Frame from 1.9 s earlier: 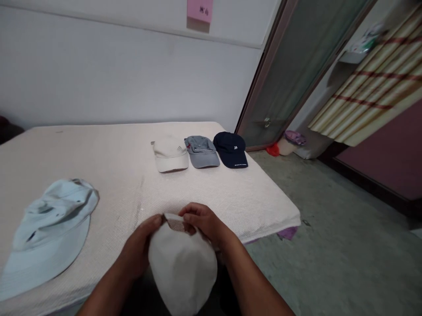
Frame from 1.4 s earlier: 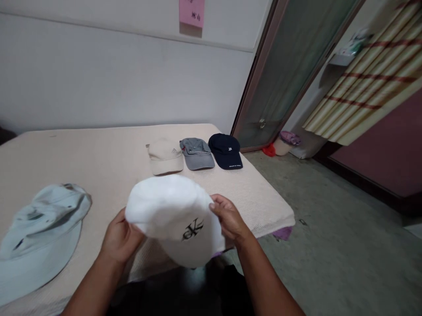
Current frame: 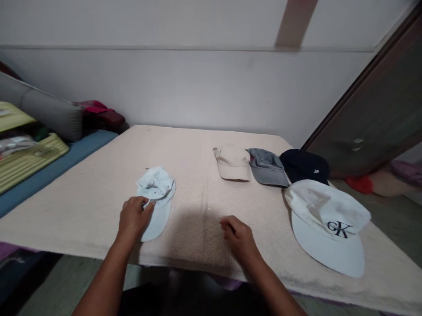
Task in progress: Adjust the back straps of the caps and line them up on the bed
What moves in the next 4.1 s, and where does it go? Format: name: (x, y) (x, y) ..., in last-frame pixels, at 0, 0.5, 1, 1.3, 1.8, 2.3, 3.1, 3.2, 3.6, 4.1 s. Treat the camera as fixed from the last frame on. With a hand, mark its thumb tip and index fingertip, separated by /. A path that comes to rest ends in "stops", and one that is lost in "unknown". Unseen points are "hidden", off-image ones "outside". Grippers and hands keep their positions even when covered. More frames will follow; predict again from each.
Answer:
pale blue polo cap: (156, 198) (210, 236) (232, 248) (230, 243) (240, 262) (244, 264) (243, 284) (243, 286) (244, 292) (242, 287)
left hand: (153, 203)/(150, 202) (212, 236)/(214, 238) (200, 207)/(211, 214) (207, 215)/(216, 216) (234, 234)/(239, 240) (220, 228)/(229, 233) (240, 239)/(241, 239) (242, 241)/(242, 241) (248, 241)/(247, 247) (236, 233)/(234, 236)
right hand: (227, 227)/(221, 228) (227, 211)/(217, 211) (254, 231)/(244, 213) (254, 250)/(247, 235) (283, 258)/(257, 240) (285, 224)/(282, 219) (276, 238)/(273, 232) (271, 234)/(268, 230) (262, 236)/(260, 237) (259, 233)/(260, 237)

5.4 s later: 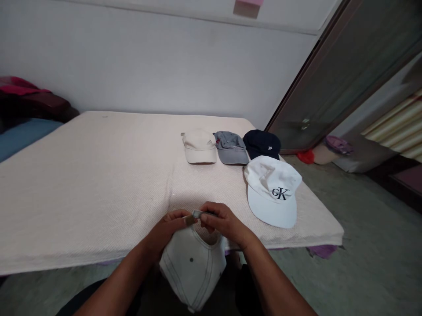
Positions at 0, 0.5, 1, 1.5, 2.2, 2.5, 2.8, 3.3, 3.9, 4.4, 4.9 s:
right hand: (201, 218)/(200, 220) (199, 215)/(200, 223) (200, 212)/(203, 218) (198, 215)/(201, 222) (199, 222)/(201, 227) (200, 226)/(203, 230) (202, 227)/(204, 231) (203, 227)/(203, 230) (203, 222)/(204, 223) (200, 218)/(201, 217) (199, 214)/(201, 215)

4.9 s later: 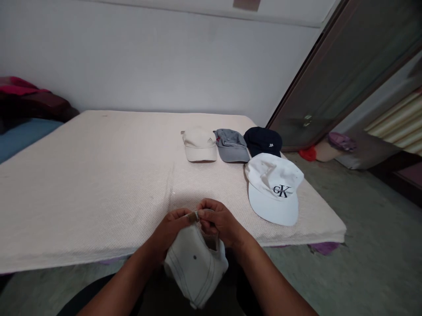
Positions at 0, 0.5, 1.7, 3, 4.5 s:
left hand: (196, 215)/(194, 222) (196, 214)/(193, 221) (195, 210)/(193, 217) (199, 214)/(197, 220) (203, 213)/(210, 226)

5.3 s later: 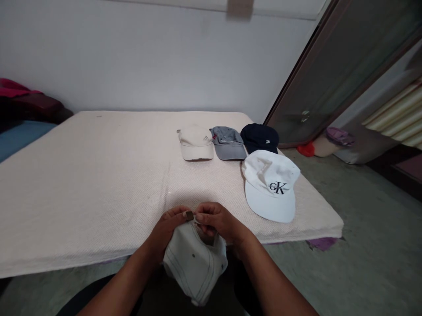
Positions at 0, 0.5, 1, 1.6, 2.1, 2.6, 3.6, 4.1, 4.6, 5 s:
pale blue polo cap: (195, 261) (195, 261) (194, 265) (195, 265) (195, 265) (196, 260) (196, 264) (197, 261) (201, 226) (220, 209)
left hand: (190, 213)/(192, 215) (192, 215)/(193, 217) (193, 217)/(190, 222) (193, 216)/(190, 221) (194, 216)/(197, 221) (189, 212)/(197, 217) (191, 215)/(192, 228) (194, 218)/(193, 225) (170, 188)/(183, 189) (194, 192)/(201, 189)
right hand: (196, 215)/(200, 220) (200, 215)/(201, 218) (200, 217)/(200, 219) (200, 220)/(199, 220) (201, 218)/(199, 217) (204, 207)/(198, 210) (199, 219)/(206, 224) (205, 213)/(209, 219) (228, 199)/(224, 198) (242, 173)/(239, 172)

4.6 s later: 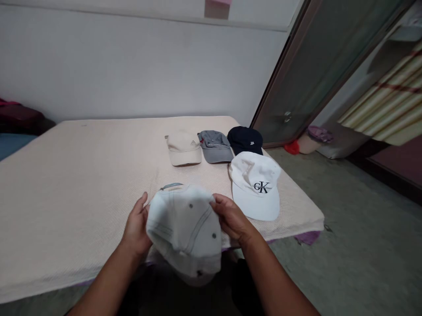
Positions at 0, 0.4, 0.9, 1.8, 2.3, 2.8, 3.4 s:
pale blue polo cap: (185, 233) (205, 214) (200, 209) (189, 198) stops
left hand: (154, 196)/(168, 197) (179, 198)/(187, 195) (182, 182)/(186, 180) (147, 198)/(104, 168) (135, 210)/(66, 174) (133, 208)/(64, 174) (153, 196)/(156, 214)
right hand: (211, 203)/(208, 202) (224, 177)/(223, 175) unknown

